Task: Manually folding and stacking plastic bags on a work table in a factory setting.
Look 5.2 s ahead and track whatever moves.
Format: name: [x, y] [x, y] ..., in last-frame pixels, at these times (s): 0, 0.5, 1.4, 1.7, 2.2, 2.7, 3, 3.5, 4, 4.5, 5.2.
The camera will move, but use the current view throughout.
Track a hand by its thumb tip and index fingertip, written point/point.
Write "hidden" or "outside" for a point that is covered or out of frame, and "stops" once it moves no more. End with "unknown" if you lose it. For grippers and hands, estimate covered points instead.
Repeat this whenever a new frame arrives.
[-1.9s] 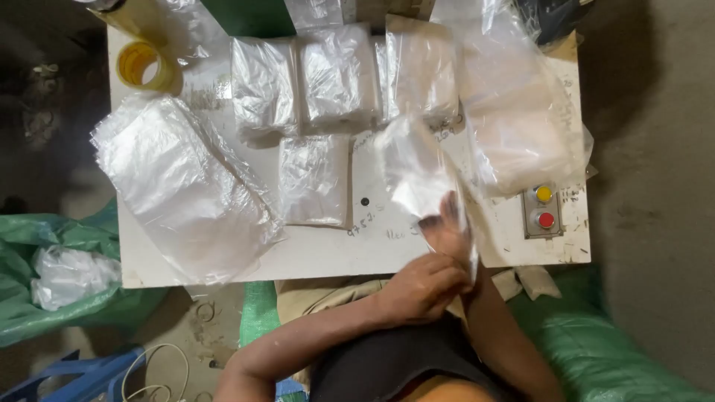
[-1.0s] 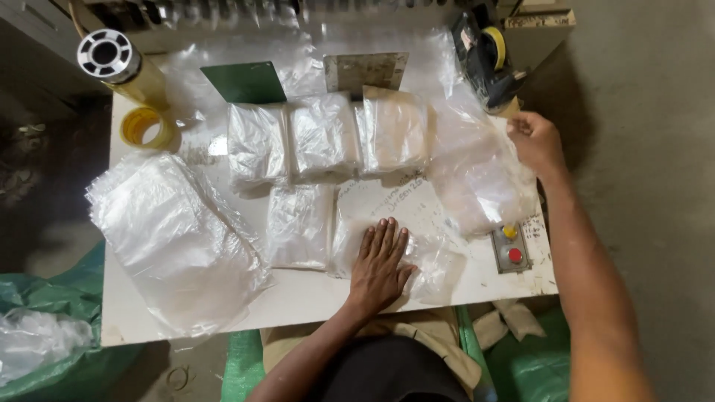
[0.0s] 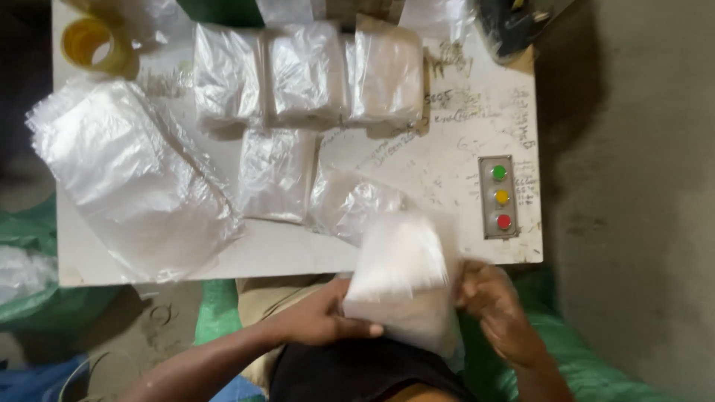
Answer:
bundle of clear plastic bags: [402, 274] [362, 325] [356, 220] [357, 228] [364, 222] [377, 230] [368, 238] [411, 228] [416, 242] [456, 247] [431, 236]
single clear plastic bag: hidden hidden hidden hidden hidden hidden hidden [302, 215] [400, 208] [376, 208] [349, 214]
left hand: [380, 332]/[394, 301] [333, 267]/[330, 239] [330, 218]/[324, 168] [359, 203]/[365, 174] [358, 193]/[339, 159] [359, 244]/[359, 222] [183, 216]/[175, 218] [292, 212]/[309, 186] [374, 219]/[380, 205] [362, 193]/[353, 200] [335, 217]/[323, 210]
right hand: [465, 296]/[469, 293] [392, 305]/[334, 301] [382, 240]/[412, 205] [304, 221]/[297, 194] [390, 216]/[418, 191] [413, 234]/[414, 217] [399, 224]/[390, 209] [441, 225]/[449, 202] [434, 284]/[423, 253] [484, 264]/[468, 227] [439, 254]/[444, 226]

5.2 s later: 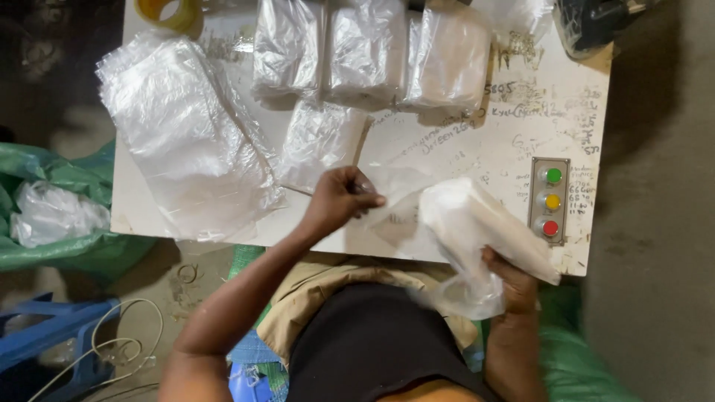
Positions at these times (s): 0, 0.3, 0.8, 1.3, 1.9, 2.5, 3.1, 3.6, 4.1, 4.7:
bundle of clear plastic bags: [480, 234] [448, 238] [441, 217] [427, 236] [421, 187] [428, 228] [432, 224] [427, 232] [424, 263] [424, 265]
single clear plastic bag: [397, 201] [409, 234] [415, 197] [408, 207] [421, 187] [428, 228] [432, 224] [427, 232] [424, 263] [424, 265]
left hand: [383, 201]/[370, 194] [388, 204]/[384, 209] [403, 217]/[424, 204] [439, 223]/[439, 218] [458, 278]/[471, 275] [437, 235]/[440, 202] [429, 230]/[441, 202] [423, 204]/[420, 171] [429, 233]/[421, 214] [436, 230]/[431, 224]
right hand: [481, 254]/[490, 226] [456, 225]/[453, 208] [428, 235]/[437, 208] [422, 241]/[435, 208] [471, 199]/[456, 201] [500, 184]/[500, 153] [441, 193]/[454, 160] [442, 203]/[449, 181] [436, 235]/[440, 222] [432, 231]/[436, 225]

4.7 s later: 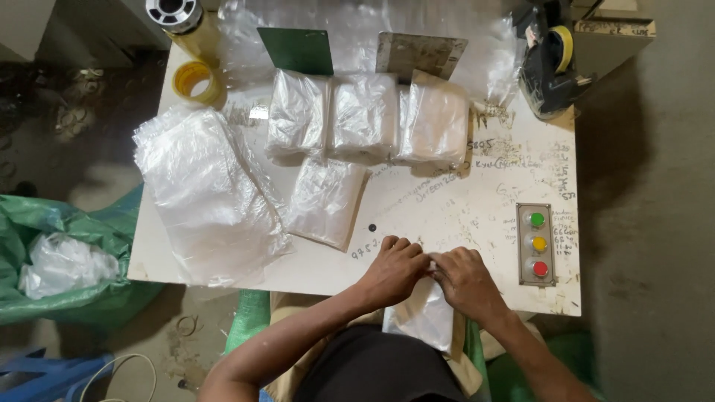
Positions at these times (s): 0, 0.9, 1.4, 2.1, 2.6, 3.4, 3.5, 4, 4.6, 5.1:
bundle of clear plastic bags: [421, 307] [416, 299] [413, 299] [383, 253] [372, 245] [385, 227] [387, 231] [357, 241] [397, 232] [434, 276]
single clear plastic bag: [421, 307] [416, 299] [413, 299] [383, 253] [372, 245] [385, 227] [387, 231] [357, 241] [397, 232] [434, 276]
left hand: [430, 272]/[425, 267] [419, 281]/[411, 282] [415, 278]/[405, 281] [384, 246]/[376, 250] [368, 240]/[362, 242] [382, 237]/[376, 232] [385, 243]/[379, 236] [345, 244]/[342, 245] [424, 253]/[420, 258] [405, 237]/[407, 230]
right hand: [427, 273]/[430, 267] [446, 283]/[453, 240] [441, 270]/[439, 277] [424, 275]/[424, 289] [524, 251]/[523, 251] [557, 227]/[579, 197] [580, 156]/[577, 154] [585, 53]/[579, 70] [471, 220]/[472, 229] [428, 268]/[435, 261]

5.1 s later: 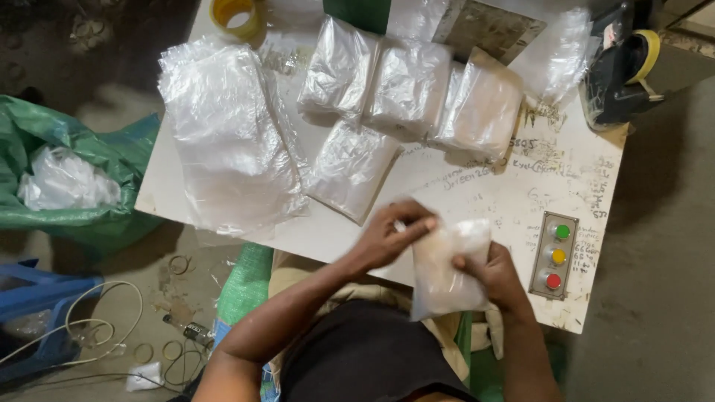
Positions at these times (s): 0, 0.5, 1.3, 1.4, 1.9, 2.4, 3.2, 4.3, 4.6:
bundle of clear plastic bags: [450, 268] [483, 237] [483, 237] [483, 237] [483, 237] [483, 237] [472, 241] hidden hidden
clear packet of folded bags: [351, 170] [403, 258] [383, 216] [382, 210] [386, 211] [386, 213] [393, 259] hidden hidden
stack of pinkish bag packets: [483, 107] [483, 107] [483, 107] [483, 107] [483, 107] [483, 107] [483, 107] [473, 114] [498, 144]
single clear plastic bag: [450, 268] [483, 237] [483, 237] [483, 237] [483, 237] [483, 237] [472, 241] hidden hidden
left hand: [437, 223]/[439, 217] [390, 225]/[387, 193] [374, 228]/[372, 223] [374, 231]/[374, 219] [393, 234]/[391, 226] [414, 237]/[414, 234] [381, 241]/[412, 211] [346, 89]/[327, 81] [339, 85]/[338, 63]
right hand: [447, 259]/[454, 252] [399, 237]/[402, 209] [710, 113]/[697, 113] [711, 89]/[680, 95] [661, 66]/[654, 78] [545, 167]/[542, 169] [484, 248]/[447, 233] [460, 118]/[481, 105] [503, 145]/[506, 138]

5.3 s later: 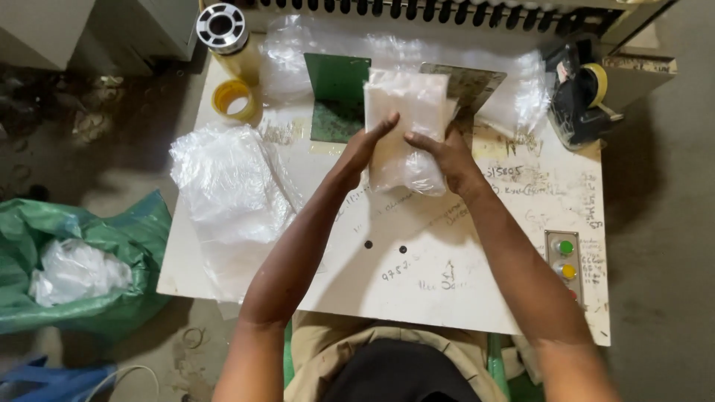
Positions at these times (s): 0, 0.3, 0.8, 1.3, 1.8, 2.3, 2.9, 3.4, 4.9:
stack of bag packets: [400, 132] [395, 133] [375, 130] [424, 218] [605, 317] outside hidden hidden hidden
stack of bag packets: [408, 134] [402, 135] [383, 131] [423, 217] [610, 330] outside hidden hidden hidden
stack of pinkish bag packets: [416, 136] [411, 136] [393, 134] [434, 221] [616, 344] outside hidden hidden hidden
bundle of clear plastic bags: hidden hidden hidden hidden hidden hidden hidden [311, 43] [370, 249]
left hand: [406, 107]/[398, 125] [417, 111]/[402, 129] [392, 131]/[390, 125] [417, 224]/[417, 202] [613, 366]/[610, 297] [506, 305]/[504, 273] [424, 272]/[413, 246] [279, 96]/[288, 106] [377, 237]/[373, 222]
right hand: [400, 133]/[416, 120] [399, 115]/[399, 128] [391, 132]/[413, 129] [444, 239]/[445, 208] [585, 365]/[563, 350] outside [583, 278]/[592, 272] [499, 143]/[515, 137] [559, 247]/[577, 240]

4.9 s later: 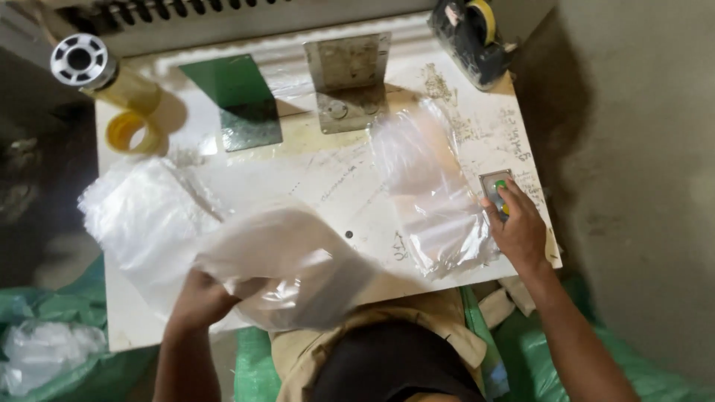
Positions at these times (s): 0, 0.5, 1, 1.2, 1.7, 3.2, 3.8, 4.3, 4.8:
bundle of clear plastic bags: [285, 266] [343, 245] [344, 229] [337, 254] [343, 249] [392, 255] [410, 252] stops
single clear plastic bag: hidden hidden hidden hidden hidden [361, 255] [354, 258] [350, 265] [368, 253]
left hand: [294, 250]/[291, 235] [303, 194]/[334, 190] [313, 267]/[321, 263] [324, 247]/[324, 248] [321, 253]/[319, 243] [358, 278]/[333, 243] [313, 257]/[323, 274] [312, 262]/[315, 271] [354, 260]/[343, 266]
right hand: [481, 202]/[496, 190] [364, 212]/[376, 229] [412, 250]/[412, 256] [358, 305]/[353, 243] [364, 272]/[368, 240] [399, 273]/[388, 255] [416, 267]/[401, 245] [426, 279]/[411, 245] [426, 266]/[419, 252]

